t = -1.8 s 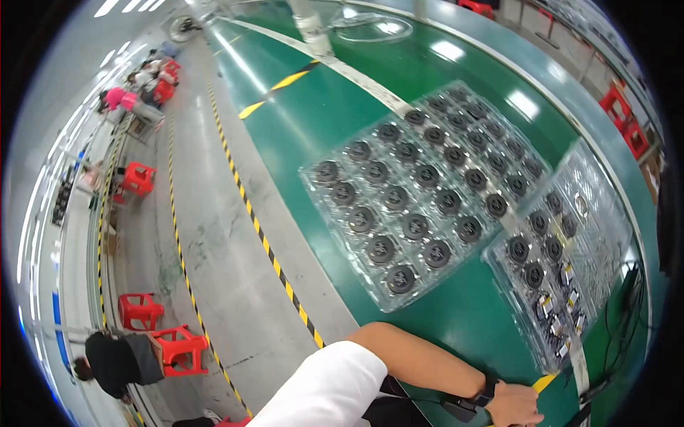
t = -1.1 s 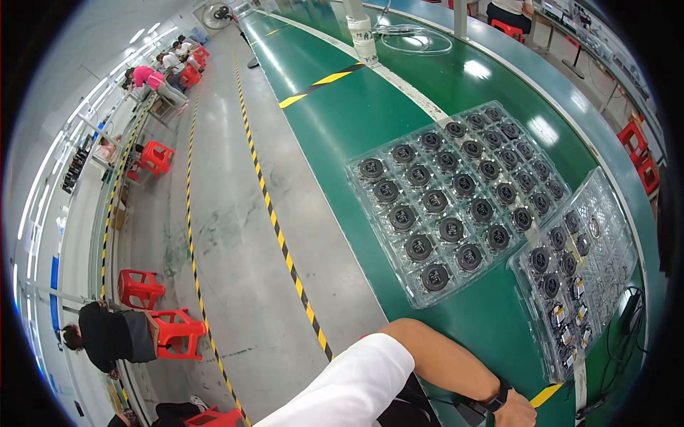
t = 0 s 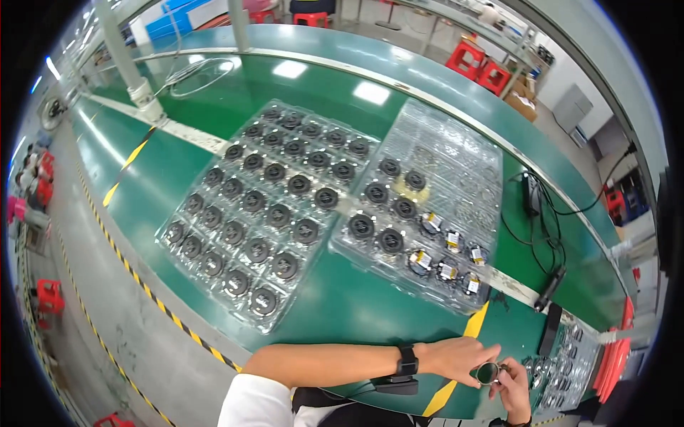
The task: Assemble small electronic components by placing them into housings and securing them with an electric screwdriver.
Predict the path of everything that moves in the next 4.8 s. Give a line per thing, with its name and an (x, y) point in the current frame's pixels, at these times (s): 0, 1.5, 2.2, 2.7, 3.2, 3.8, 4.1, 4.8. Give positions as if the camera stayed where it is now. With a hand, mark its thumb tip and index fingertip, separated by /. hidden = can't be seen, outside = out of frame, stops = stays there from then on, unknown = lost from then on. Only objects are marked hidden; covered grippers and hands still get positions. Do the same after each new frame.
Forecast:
round watch circuit module with battery: (504, 371) (474, 209) (481, 228) (446, 172) (441, 168) (441, 168) (441, 168) (443, 175)
silver metal watch ring: (487, 374) (445, 198) (438, 196) (438, 196) (438, 196) (454, 192) (478, 167) (473, 164)
left hand: (477, 387)/(485, 359) (487, 354)/(485, 348) stops
right hand: (500, 371)/(499, 370) (458, 204)/(458, 201) (470, 231)/(468, 222) (446, 178)/(444, 166) (449, 198)/(448, 190) (464, 200)/(464, 196) (479, 167)/(481, 161) (448, 188)/(446, 178)

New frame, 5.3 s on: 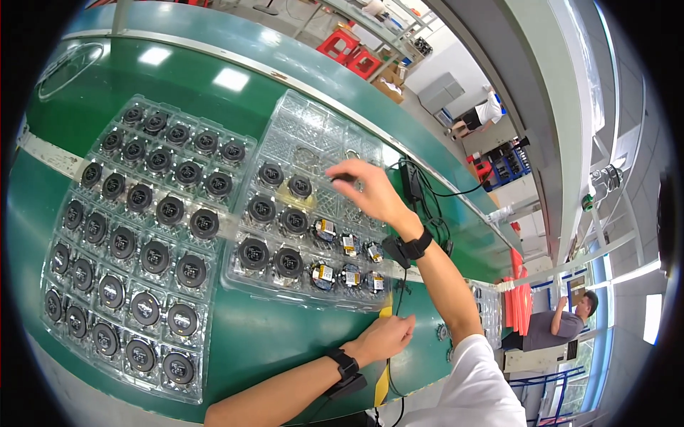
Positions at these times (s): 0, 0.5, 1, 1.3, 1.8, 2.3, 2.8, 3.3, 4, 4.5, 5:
round watch circuit module with battery: (344, 178) (324, 198) stops
round watch circuit module with battery: hidden (442, 329) (442, 329) (428, 336) (418, 336) (416, 340) (419, 337) (420, 337) (421, 338) (435, 338) (431, 342)
silver metal watch ring: hidden hidden (442, 330) (428, 337) (419, 337) (417, 341) (418, 339) (420, 338) (421, 339) (434, 339) (430, 343)
right hand: (334, 193)/(327, 177) (447, 314)/(454, 296) (440, 338)/(449, 326) (429, 342)/(438, 326) (422, 341)/(418, 331) (416, 344)/(411, 337) (416, 338)/(415, 338) (414, 338)/(419, 343) (415, 339)/(418, 347) (428, 340)/(430, 332) (429, 336)/(429, 338)

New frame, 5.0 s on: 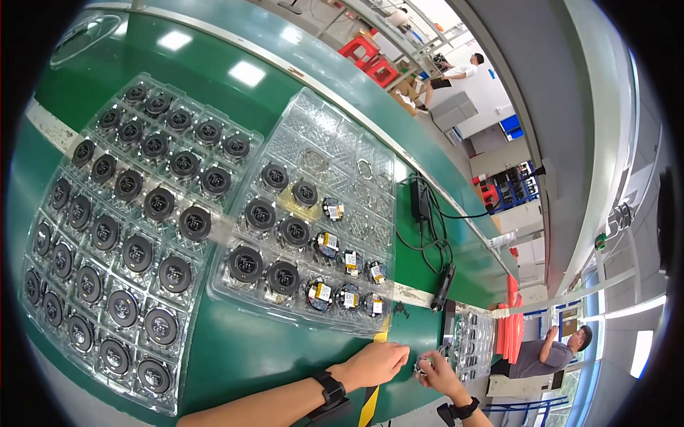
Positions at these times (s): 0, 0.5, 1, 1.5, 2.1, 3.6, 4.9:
round watch circuit module with battery: (423, 367) (419, 372) (415, 378) (420, 382) (417, 380) (402, 378) (395, 382)
silver metal watch ring: (422, 368) (419, 372) (415, 378) (420, 382) (417, 380) (402, 378) (393, 382)
left hand: (401, 362)/(400, 360) (400, 365)/(400, 362) (400, 369)/(399, 367) (403, 365)/(402, 363) (403, 371)/(401, 366) (388, 387)/(381, 372) (398, 394)/(392, 370)
right hand: (422, 362)/(422, 364) (416, 371)/(414, 376) (414, 375)/(415, 382) (417, 373)/(416, 384) (413, 382)/(414, 391) (394, 377)/(395, 375) (400, 378)/(392, 383)

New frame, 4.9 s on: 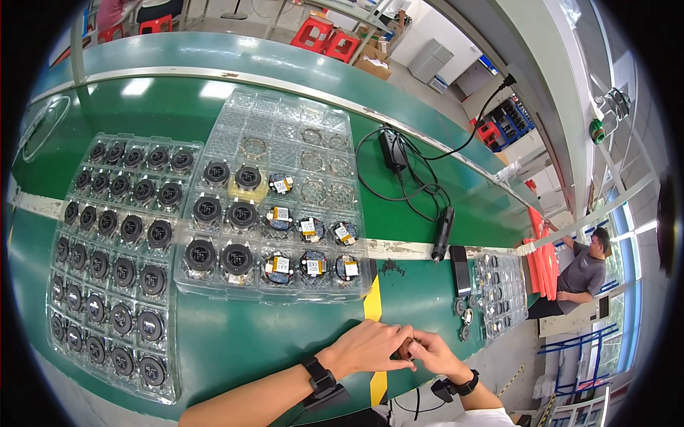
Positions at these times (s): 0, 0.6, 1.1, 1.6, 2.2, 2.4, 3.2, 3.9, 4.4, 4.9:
round watch circuit module with battery: (407, 348) (437, 346) (453, 349) (465, 380) (434, 320) (409, 285) (301, 146) (221, 144) stops
silver metal watch ring: (405, 349) (403, 349) (403, 335) (399, 319) (412, 319) (415, 315) (277, 138) (281, 148) (284, 155) (284, 155)
left hand: (411, 361)/(401, 336) (409, 359)/(395, 337) (415, 347)/(390, 334) (414, 330)/(388, 327) (422, 332)/(399, 329) (423, 331)/(403, 327) (423, 337)/(401, 335) (413, 328)/(399, 329) (412, 327)/(400, 327) (402, 335)/(392, 334)
right hand: (410, 344)/(405, 350) (426, 337)/(426, 338) (446, 344)/(440, 345) (457, 386)/(447, 388) (416, 325)/(416, 311) (414, 302)/(413, 296) (281, 136)/(279, 133) (222, 186)/(215, 168) (327, 229)/(313, 207) (451, 337)/(461, 319)

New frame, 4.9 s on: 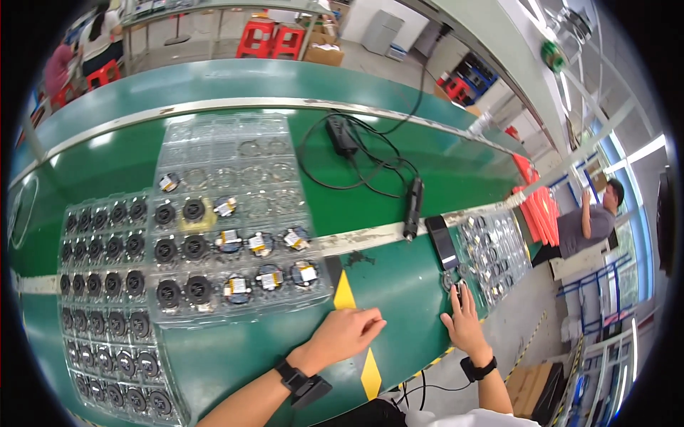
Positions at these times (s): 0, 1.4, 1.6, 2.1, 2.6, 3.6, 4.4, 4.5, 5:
round watch circuit module with battery: (449, 281) (393, 320) (393, 321) (381, 340) (423, 335) (429, 337) (429, 337) (429, 336) (400, 327)
silver metal watch ring: (449, 281) (393, 320) (393, 321) (381, 340) (423, 335) (429, 337) (429, 337) (429, 336) (400, 326)
right hand: (448, 312)/(455, 292) (399, 316)/(389, 306) (396, 321)/(389, 311) (379, 345)/(374, 340) (418, 338)/(424, 341) (424, 340)/(432, 343) (425, 337)/(432, 342) (425, 337)/(432, 342) (396, 333)/(399, 336)

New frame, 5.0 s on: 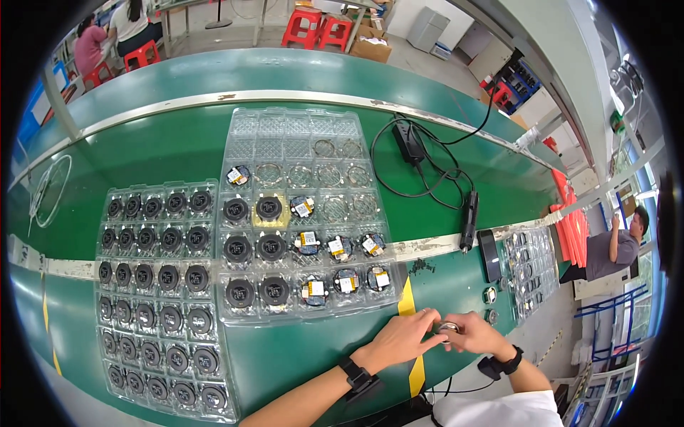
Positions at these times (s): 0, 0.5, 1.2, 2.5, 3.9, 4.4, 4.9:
round watch circuit module with battery: (448, 330) (438, 342) (447, 337) (417, 209) (266, 199) (271, 209) (267, 197)
silver metal watch ring: (448, 329) (438, 342) (442, 342) (385, 210) hidden hidden hidden
left hand: (442, 331)/(433, 324) (436, 343)/(421, 341) (440, 335)/(434, 333) (441, 318)/(432, 315) (446, 311)/(438, 312) stops
right hand: (443, 335)/(445, 338) (434, 347)/(432, 343) (449, 340)/(439, 335) (397, 216)/(401, 213) (270, 200)/(263, 191) (287, 205)/(277, 198) (248, 210)/(244, 193)

